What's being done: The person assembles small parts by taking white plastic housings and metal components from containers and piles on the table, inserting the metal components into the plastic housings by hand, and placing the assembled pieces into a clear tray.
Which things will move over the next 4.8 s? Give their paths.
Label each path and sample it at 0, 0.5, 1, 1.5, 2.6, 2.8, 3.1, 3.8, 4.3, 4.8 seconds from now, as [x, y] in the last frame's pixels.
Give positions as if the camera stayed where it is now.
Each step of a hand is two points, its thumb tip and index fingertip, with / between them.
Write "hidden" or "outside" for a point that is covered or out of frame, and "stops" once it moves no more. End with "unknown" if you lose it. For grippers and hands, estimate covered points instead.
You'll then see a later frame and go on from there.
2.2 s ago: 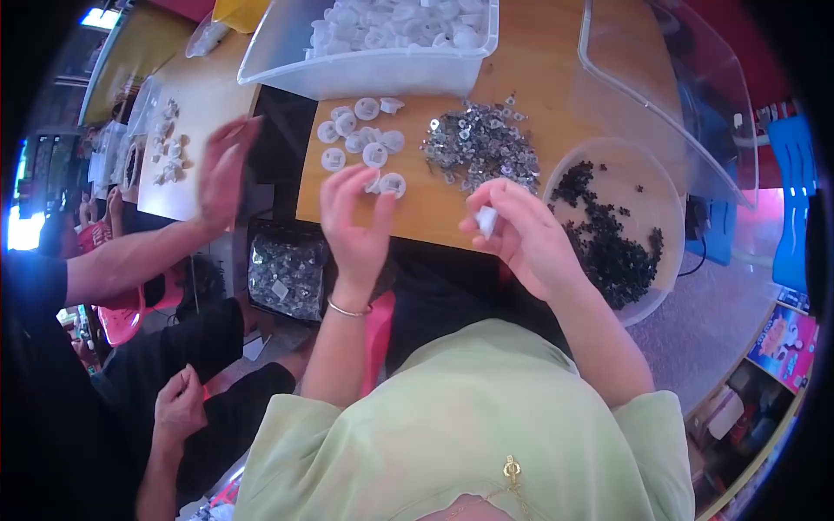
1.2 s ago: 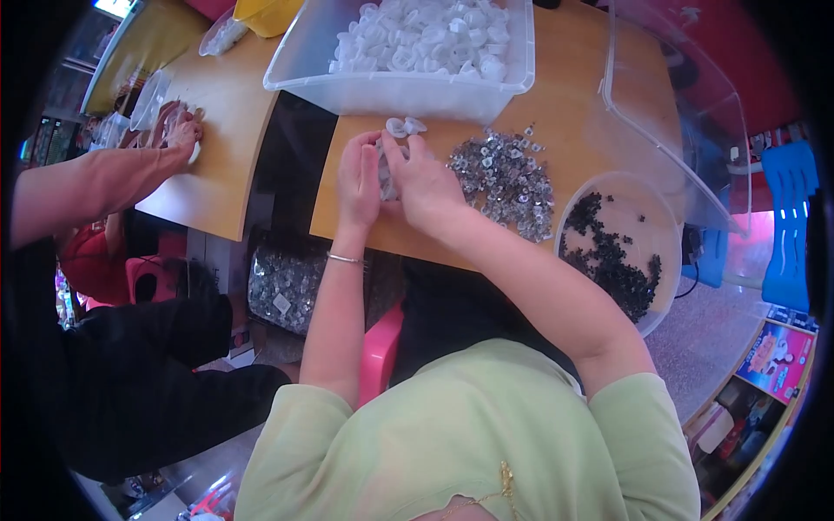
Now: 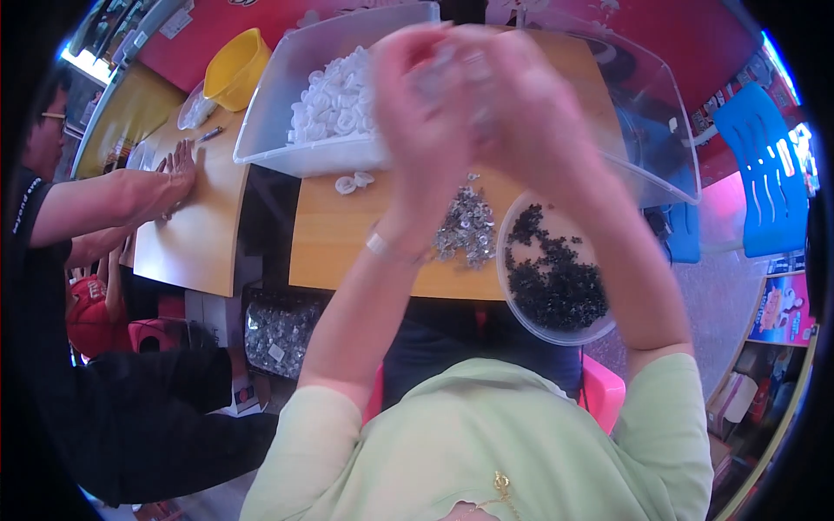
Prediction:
bunch of white plastic housings: [451, 83] [522, 119] [559, 142] stops
white plastic housing: hidden hidden hidden hidden hidden hidden hidden [387, 77] [437, 153] [467, 251]
small metal clip: hidden hidden hidden hidden hidden hidden hidden [480, 239] [503, 222] [495, 241]
left hand: [469, 54]/[445, 39] [594, 125]/[587, 119] [374, 185]/[366, 176] [381, 193]/[379, 182] [405, 79]/[416, 60] [408, 95]/[415, 78] [405, 108]/[403, 91] [392, 79]/[398, 65] [419, 148]/[433, 118] [447, 244]/[469, 216]
right hand: [457, 117]/[463, 41] [579, 139]/[575, 125] [532, 117]/[521, 104] [654, 121]/[646, 109] [451, 137]/[449, 128] [447, 140]/[444, 137] [459, 170]/[455, 166] [496, 223]/[490, 225] [514, 222]/[515, 217] [513, 242]/[512, 232]

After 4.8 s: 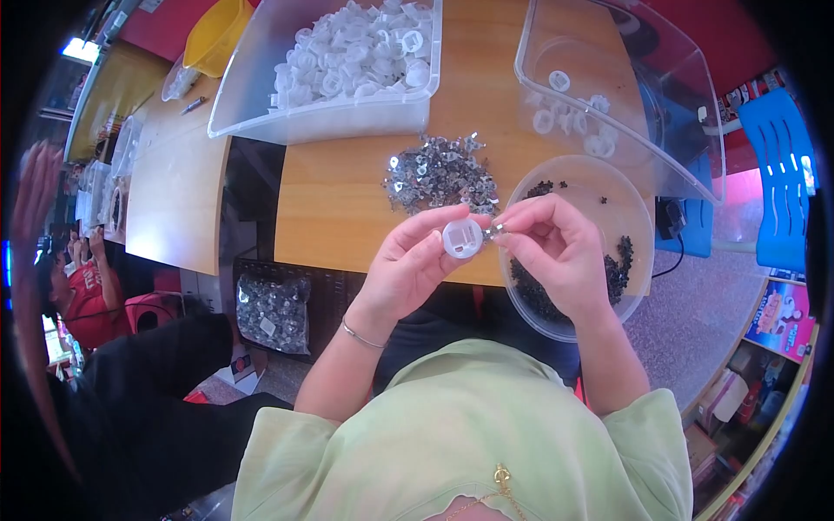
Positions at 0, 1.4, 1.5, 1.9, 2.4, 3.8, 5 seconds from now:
white plastic housing: [463, 238] [479, 248] [480, 247] [482, 245] [480, 243] [471, 260] [473, 260]
small metal clip: [495, 231] [507, 240] [509, 238] [513, 235] [498, 240] [473, 255] [474, 261]
left hand: [439, 230]/[466, 198] [454, 240]/[471, 228] [457, 240]/[473, 228] [459, 238]/[475, 226] [458, 238]/[475, 224] [467, 279]/[461, 244] [470, 277]/[467, 252]
right hand: [517, 233]/[516, 221] [520, 244]/[515, 228] [525, 237]/[518, 226] [527, 229]/[517, 225] [510, 245]/[509, 233] [489, 263]/[493, 254] [493, 268]/[502, 257]

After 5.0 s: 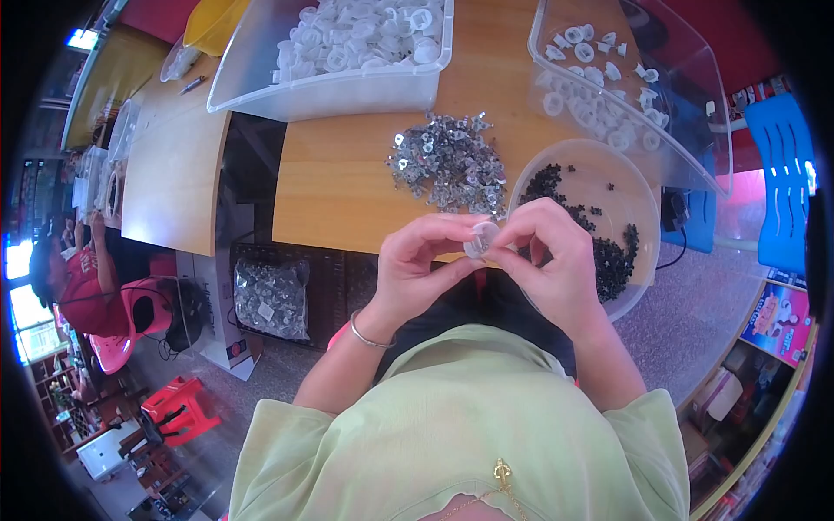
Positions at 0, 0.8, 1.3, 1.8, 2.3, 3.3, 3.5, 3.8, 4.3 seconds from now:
left hand: [477, 258]/[476, 231] [472, 252]/[468, 205] [478, 269]/[468, 237] [483, 269]/[473, 240] [484, 271]/[473, 240] [479, 268]/[474, 242] [469, 251]/[463, 229] [469, 244]/[467, 225] [471, 239]/[470, 221]
right hand: [501, 249]/[511, 237] [495, 246]/[499, 220] [495, 252]/[495, 222] [495, 250]/[497, 217] [494, 251]/[503, 244] [493, 245]/[495, 220] [501, 238]/[496, 217] [502, 237]/[498, 217] [495, 243]/[501, 222]

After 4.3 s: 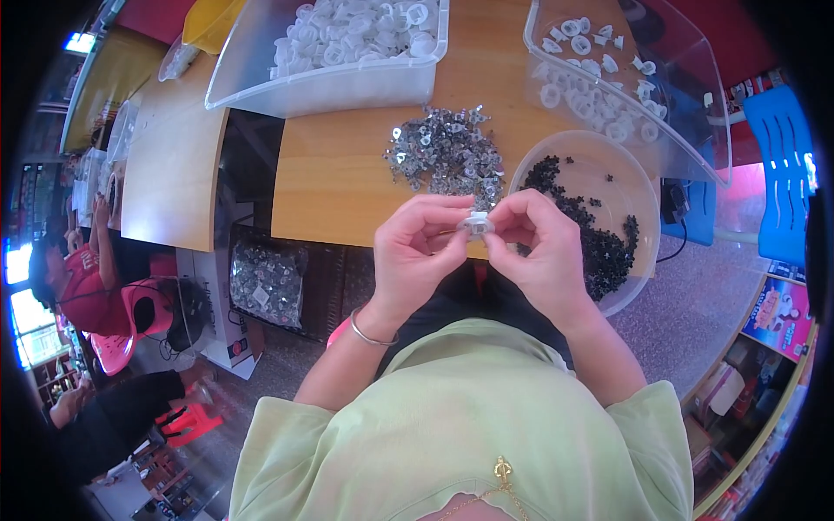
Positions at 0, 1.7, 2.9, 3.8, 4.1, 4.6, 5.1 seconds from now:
white plastic housing: [477, 223] [470, 224] [481, 219] [485, 211] [474, 206] [512, 172] hidden
small metal clip: [477, 227] [471, 227] [480, 221] [476, 210] [475, 206] hidden hidden
left hand: [470, 231]/[468, 213] [467, 222]/[462, 213] [469, 220]/[471, 208] [473, 222]/[478, 207] [459, 207]/[467, 191] [426, 198]/[413, 154] unknown
right hand: [494, 234]/[499, 213] [491, 224]/[491, 210] [488, 222]/[493, 205] [489, 218]/[497, 199] [486, 215]/[487, 186] [536, 159]/[539, 146] [641, 76]/[646, 73]

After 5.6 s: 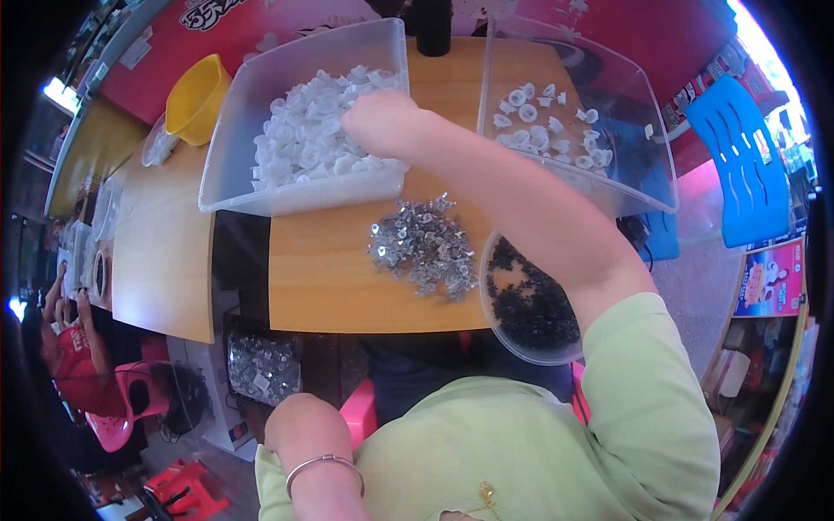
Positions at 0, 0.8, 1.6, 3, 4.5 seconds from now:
white plastic housing: hidden [370, 221] [414, 302] [430, 300] [440, 303]
small metal clip: hidden hidden [444, 197] [459, 298] [448, 309]
right hand: [378, 131]/[371, 131] [384, 229]/[377, 204] [456, 194]/[449, 187] [477, 276]/[468, 271] [455, 304]/[451, 289]

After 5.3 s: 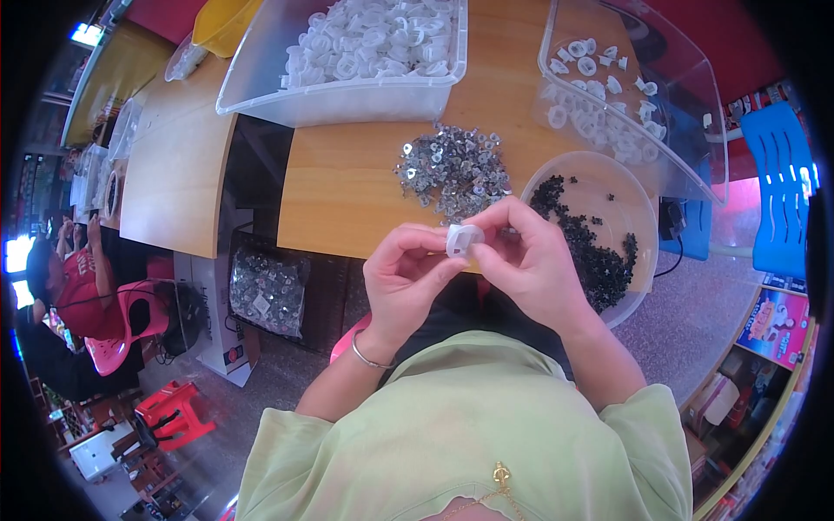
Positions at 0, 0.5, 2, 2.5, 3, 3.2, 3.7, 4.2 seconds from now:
left hand: [462, 261]/[447, 238] [465, 266]/[448, 243] [452, 256]/[451, 221] [449, 253]/[449, 219] [446, 249]/[449, 213] [448, 246]/[452, 211] stops
right hand: [480, 245]/[479, 230] [478, 244]/[478, 234] [479, 241]/[483, 226] [473, 235]/[476, 222] [474, 231]/[479, 220] [473, 228]/[480, 218] stops

